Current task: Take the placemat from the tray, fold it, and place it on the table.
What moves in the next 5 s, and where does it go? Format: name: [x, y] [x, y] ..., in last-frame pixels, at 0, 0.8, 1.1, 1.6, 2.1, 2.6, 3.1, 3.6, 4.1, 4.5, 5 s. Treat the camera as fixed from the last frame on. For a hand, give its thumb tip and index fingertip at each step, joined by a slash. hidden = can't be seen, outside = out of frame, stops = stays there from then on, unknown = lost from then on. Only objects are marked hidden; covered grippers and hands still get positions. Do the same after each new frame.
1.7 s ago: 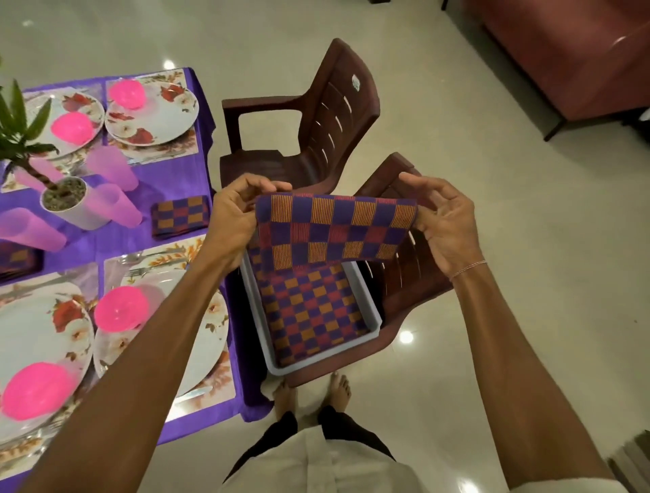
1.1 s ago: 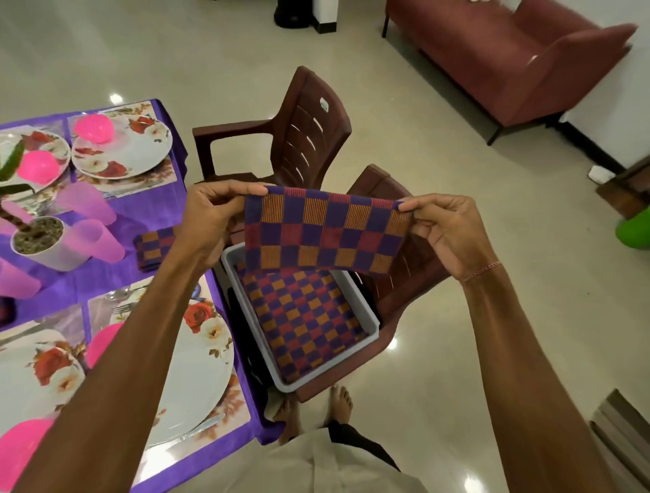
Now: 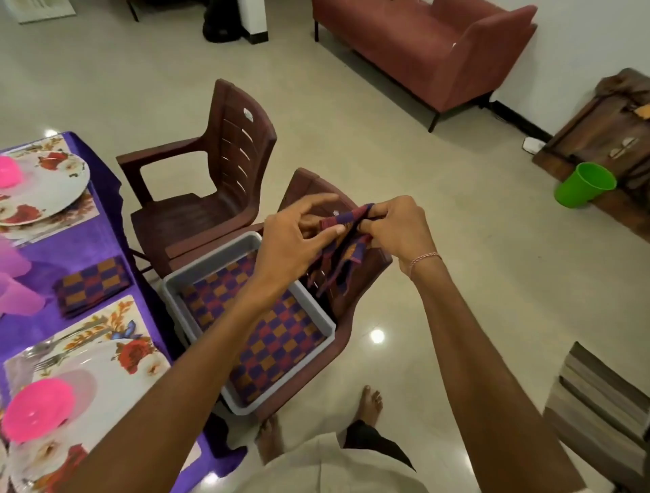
purple and orange checkered placemat: [343, 244] [453, 212] [447, 171] [395, 108] [346, 84] [265, 40] [178, 36] [128, 40] [91, 80] [93, 125] [75, 204]
left hand: [341, 228]/[333, 195] [442, 186]/[437, 180] [459, 125]/[439, 145] [377, 77]/[370, 95] [327, 57]/[325, 70] [241, 30]/[240, 44] [157, 35]/[160, 50] [120, 43]/[120, 49] [100, 87]/[97, 94] [104, 119]/[107, 128] [96, 193]/[102, 203]
right hand: [363, 227]/[359, 222] [465, 168]/[459, 176] [459, 116]/[456, 137] [404, 76]/[407, 102] [348, 70]/[344, 87] [266, 15]/[268, 33] [170, 11]/[175, 23] [106, 18]/[116, 30] [72, 66]/[69, 71] [68, 120]/[66, 127] [48, 201]/[42, 209]

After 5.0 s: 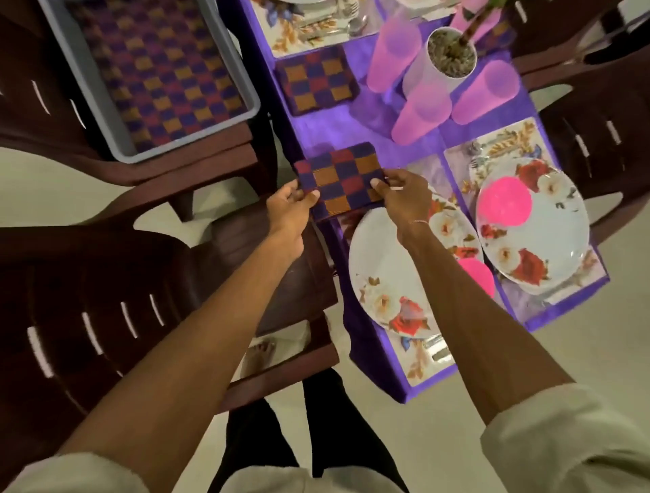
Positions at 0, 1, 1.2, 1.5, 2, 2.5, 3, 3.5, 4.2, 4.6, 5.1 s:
purple and orange checkered placemat: [342, 181] [349, 152] stops
left hand: [316, 196]/[309, 181] [327, 178]/[306, 159] [309, 197]/[283, 171] [174, 242]/[127, 195] outside outside outside outside [76, 47]/[84, 41] [131, 72]/[131, 62] [128, 61]/[137, 62]
right hand: [373, 183]/[380, 177] [378, 158]/[384, 143] [349, 190]/[355, 169] [234, 245]/[257, 210] outside outside outside outside [128, 104]/[152, 123] [152, 94]/[172, 102] [159, 84]/[171, 56]

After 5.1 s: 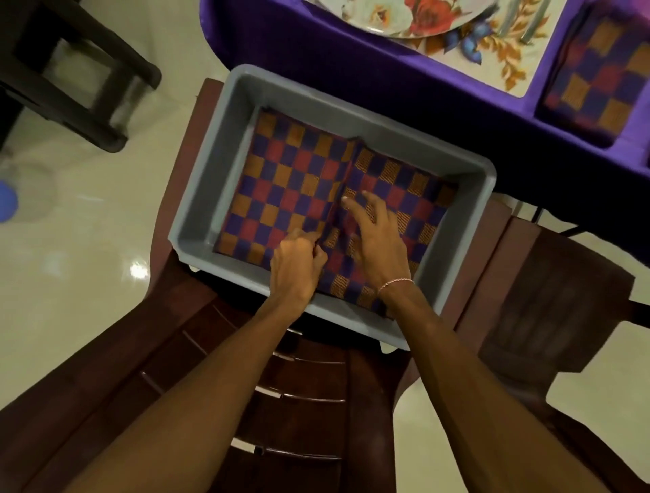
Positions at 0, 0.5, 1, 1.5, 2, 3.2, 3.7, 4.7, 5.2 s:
purple and orange checkered placemat: [335, 208] [305, 233] outside hidden hidden hidden hidden hidden hidden
left hand: [317, 246]/[317, 237] [254, 222]/[266, 205] unknown
right hand: [358, 238]/[348, 201] [346, 196]/[349, 204] unknown

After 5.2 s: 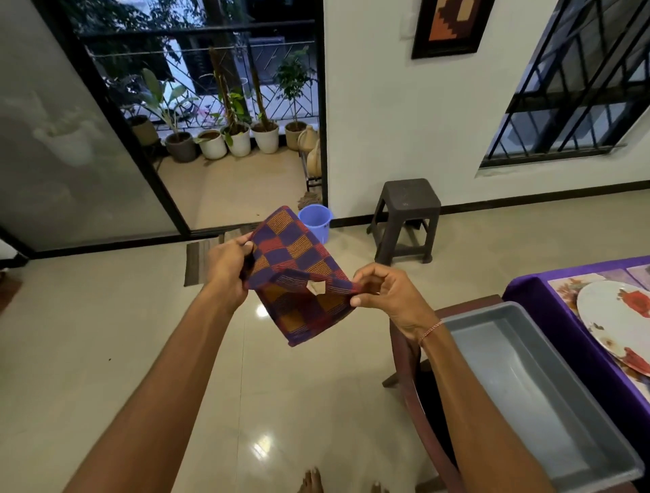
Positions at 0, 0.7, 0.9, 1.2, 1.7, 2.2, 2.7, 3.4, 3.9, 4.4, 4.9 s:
purple and orange checkered placemat: [300, 274] [329, 283] [334, 274] [355, 287] [377, 314] [384, 305] [365, 298] [373, 294] [444, 361] outside outside
left hand: [248, 243]/[257, 234] [278, 250]/[287, 243] [284, 241]/[292, 234] [329, 238]/[343, 232] [369, 305]/[355, 285] [355, 302]/[360, 289] [332, 275]/[337, 266] [361, 277]/[359, 274] [433, 338]/[426, 329] outside outside
right hand: [350, 295]/[353, 284] [392, 309]/[381, 308] [393, 299]/[393, 298] [374, 296]/[372, 279] [388, 306]/[390, 285] [406, 304]/[402, 296] [410, 277]/[400, 278] [394, 283]/[396, 286] [491, 362]/[477, 368] outside outside

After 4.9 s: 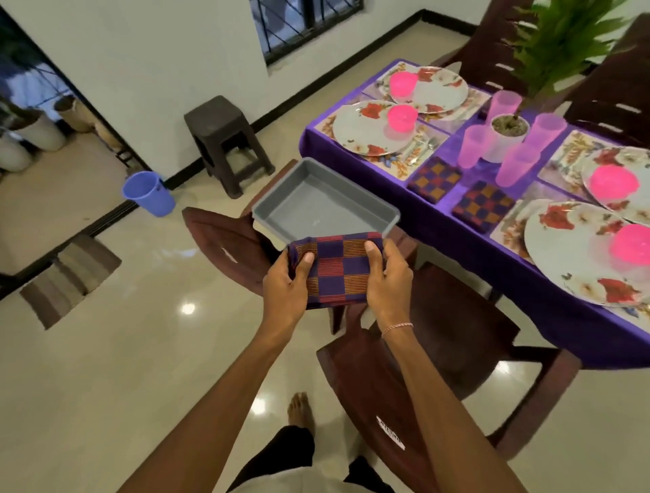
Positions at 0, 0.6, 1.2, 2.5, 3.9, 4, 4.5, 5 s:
purple and orange checkered placemat: [337, 269] [147, 207] [127, 127] outside outside outside outside outside
left hand: [307, 251]/[308, 245] [129, 182]/[130, 185] [127, 103]/[130, 103] outside outside outside outside outside
right hand: [372, 242]/[368, 246] [158, 180]/[160, 178] [125, 92]/[143, 117] outside/[306, 7] outside outside outside outside

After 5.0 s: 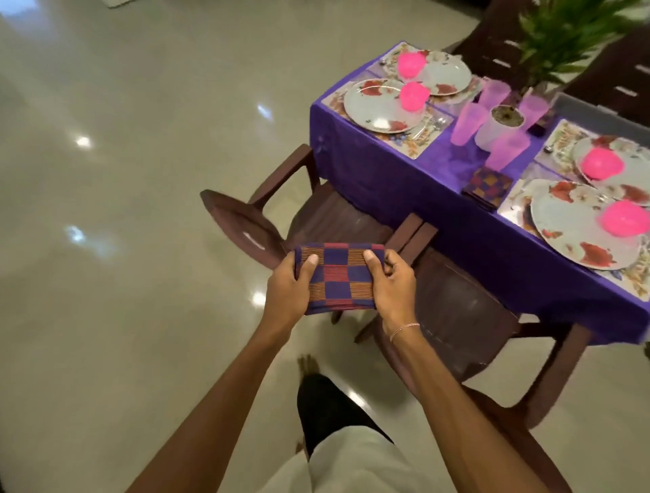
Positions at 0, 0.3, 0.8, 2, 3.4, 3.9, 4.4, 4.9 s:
purple and orange checkered placemat: [340, 278] [347, 209] [338, 148] [375, 98] [445, 158] stops
left hand: [311, 254]/[312, 254] [332, 179]/[333, 183] [333, 116]/[338, 120] [382, 69]/[377, 78] [436, 142]/[451, 136] [429, 146]/[447, 151] [417, 113]/[428, 118] [365, 71]/[379, 67]
right hand: [370, 252]/[366, 256] [377, 192]/[373, 198] [366, 143]/[363, 148] [376, 103]/[380, 108] [437, 157]/[445, 168] [428, 152]/[444, 165] [415, 135]/[427, 145] [367, 95]/[380, 104]

